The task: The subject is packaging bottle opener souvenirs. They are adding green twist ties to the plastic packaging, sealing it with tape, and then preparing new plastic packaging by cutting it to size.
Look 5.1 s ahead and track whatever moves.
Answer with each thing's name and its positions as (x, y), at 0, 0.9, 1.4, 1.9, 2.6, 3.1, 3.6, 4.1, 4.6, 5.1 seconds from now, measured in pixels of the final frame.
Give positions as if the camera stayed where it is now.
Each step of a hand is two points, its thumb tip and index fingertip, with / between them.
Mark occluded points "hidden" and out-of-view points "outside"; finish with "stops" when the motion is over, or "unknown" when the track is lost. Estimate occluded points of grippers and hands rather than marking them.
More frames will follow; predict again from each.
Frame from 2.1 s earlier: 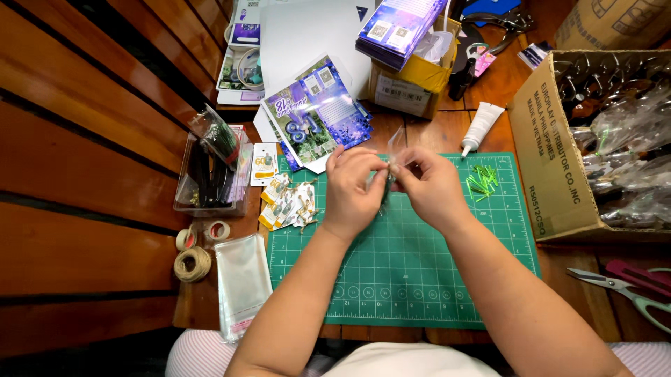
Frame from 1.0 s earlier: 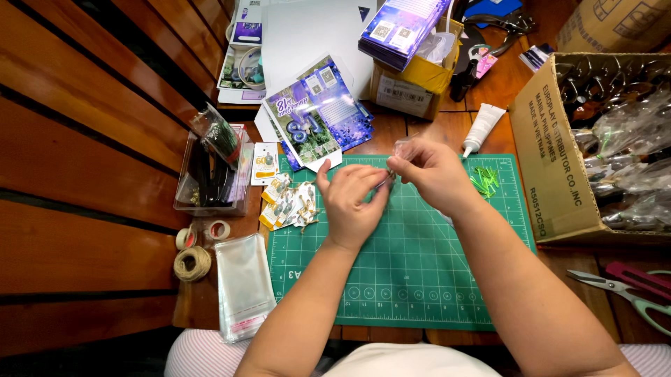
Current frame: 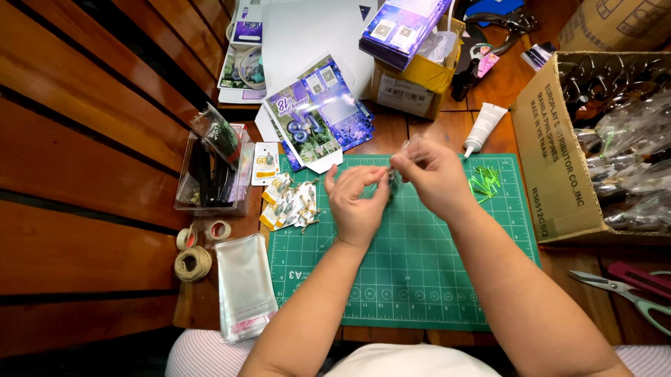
dark bottle opener in clear bag with tag: (394, 180) (393, 180) (401, 185) (403, 185) (407, 184) (400, 188) (406, 189) (404, 190) stops
left hand: (385, 177)/(388, 174) (414, 199)/(406, 171) (416, 176)/(413, 167) (403, 163)/(405, 176) (414, 164)/(415, 170) (416, 184)/(407, 155) (405, 176)/(407, 159) (410, 178)/(410, 171) (393, 186)/(383, 158) (228, 235)/(229, 222)
right hand: (393, 158)/(397, 160) (399, 167)/(396, 120) (413, 158)/(414, 157) (405, 161)/(410, 162) (407, 147)/(399, 141) (463, 159)/(461, 137) (411, 196)/(418, 178) (407, 197)/(415, 184) (546, 327)/(519, 341) (538, 370)/(550, 373)

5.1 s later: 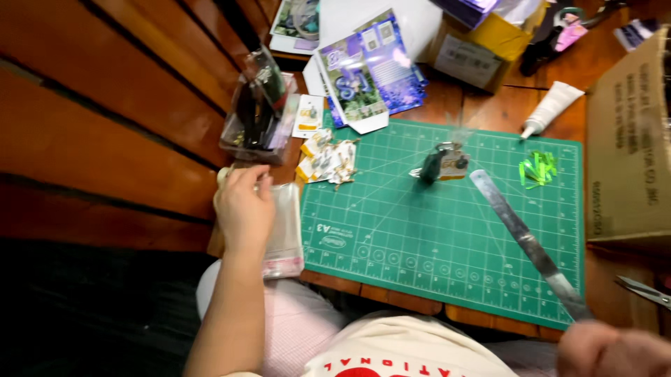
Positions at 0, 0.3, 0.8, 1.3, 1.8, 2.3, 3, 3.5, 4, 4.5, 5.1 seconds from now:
small roll of clear tape: (256, 176) (256, 176) (255, 174) (410, 201) (492, 207) (493, 213) (491, 203) (494, 215) (490, 216) (484, 217) (485, 229)
scissors with pale green handles: (648, 292) (648, 292) (648, 292) (648, 292) (648, 292) (648, 292) (648, 292) (648, 292) (648, 292) (648, 292) outside
left hand: (265, 180)/(268, 168) (203, 192)/(204, 176) (256, 176)/(246, 175) (391, 213)/(392, 208) (480, 217)/(486, 211) (483, 219)/(485, 219) (493, 211)/(482, 217) (499, 225)/(486, 215) (499, 225)/(499, 186) (489, 221)/(497, 197) (491, 230)/(496, 210)
right hand: (559, 364)/(571, 370) (546, 307)/(529, 316) (484, 324)/(487, 330) (501, 262)/(498, 237) (524, 209)/(510, 187) (500, 216)/(503, 206) (510, 191)/(508, 195) (515, 188)/(511, 192) (509, 185)/(505, 190) (588, 256)/(591, 247) outside

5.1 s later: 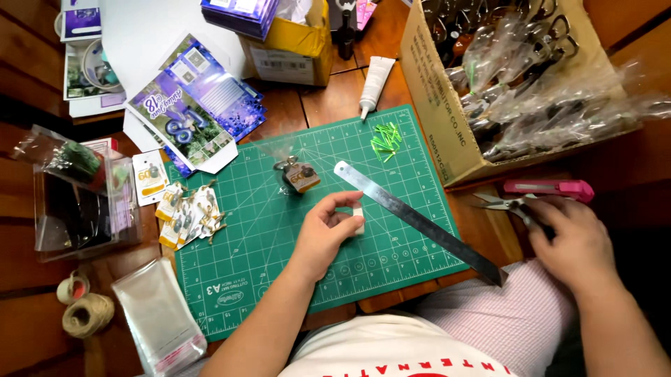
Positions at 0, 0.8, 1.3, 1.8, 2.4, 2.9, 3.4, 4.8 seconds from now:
small roll of clear tape: (358, 219) (355, 212) (354, 201) (352, 207) (354, 221) (356, 224) (358, 221) (364, 201)
scissors with pale green handles: (517, 208) (520, 217) (520, 233) (436, 226) (413, 228) (413, 223) (415, 221) (471, 213)
left hand: (362, 218)/(362, 195) (358, 213)/(359, 190) (358, 205)/(360, 181) (355, 212)/(361, 186) (360, 220)/(366, 197) (362, 220)/(368, 198) (363, 218)/(369, 195) (373, 207)/(370, 169)
right hand: (533, 228)/(529, 200) (548, 220)/(526, 194) (549, 247)/(510, 217) (448, 250)/(430, 211) (428, 251)/(404, 214) (428, 250)/(405, 213) (427, 248)/(405, 210) (477, 225)/(477, 202)

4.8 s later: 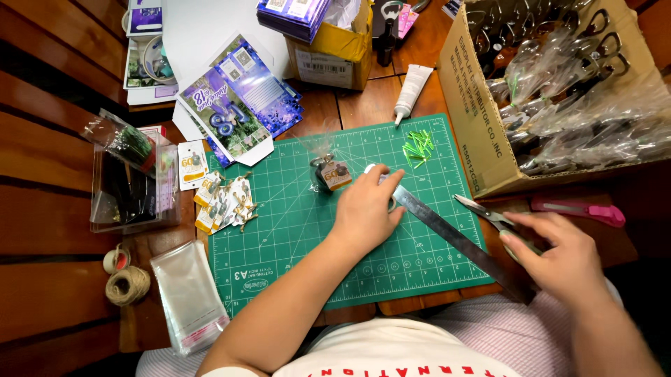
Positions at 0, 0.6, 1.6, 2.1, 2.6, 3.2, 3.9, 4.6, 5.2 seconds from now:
dark bottle opener in clear bag with tag: (330, 173) (330, 173) (330, 171) (307, 176) (307, 179) (309, 180) (311, 178) (311, 170) (315, 156)
small roll of clear tape: (393, 203) hidden (378, 206) stops
scissors with pale green handles: (503, 223) (490, 228) stops
left hand: (402, 210)/(402, 172) (417, 221)/(425, 180) (335, 194)/(326, 165) (340, 201)/(329, 166) (343, 205)/(330, 174) (343, 209)/(332, 176) (345, 200)/(333, 168) (354, 193)/(338, 156) (349, 157)/(339, 134)
right hand: (507, 237)/(509, 214) (437, 193)/(421, 187) (402, 189)/(408, 167) (356, 178)/(358, 141) (357, 176)/(360, 152) (359, 176)/(364, 150) (360, 174)/(369, 140) (366, 166)/(378, 130) (366, 159)/(407, 124)

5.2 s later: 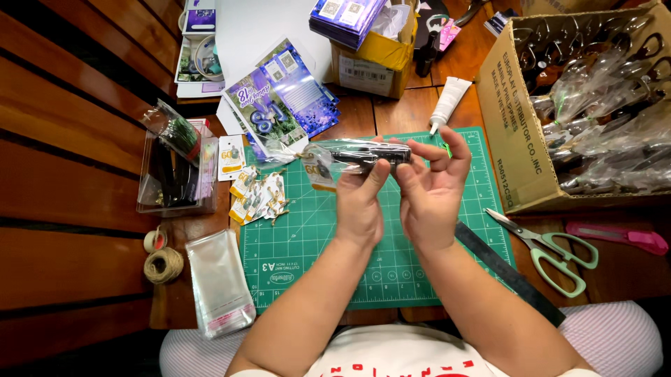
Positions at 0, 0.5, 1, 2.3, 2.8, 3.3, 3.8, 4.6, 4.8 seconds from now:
dark bottle opener in clear bag with tag: (356, 158) (393, 147) (396, 160) (384, 154) (386, 153) (389, 153) (394, 153) (390, 155) (388, 153)
left hand: (391, 161)/(382, 138) (421, 205)/(412, 190) (409, 174)/(399, 144) (378, 162)/(408, 154) (375, 160)/(407, 155) (376, 164)/(410, 156) (379, 165)/(414, 158) (387, 168)/(391, 167) (392, 165)/(398, 158)
right hand: (407, 164)/(450, 134) (411, 152)/(477, 94) (411, 166)/(451, 81) (431, 148)/(429, 144) (432, 146)/(433, 139) (426, 148)/(423, 135) (420, 154)/(426, 155) (416, 155)/(423, 144) (413, 154)/(419, 140)

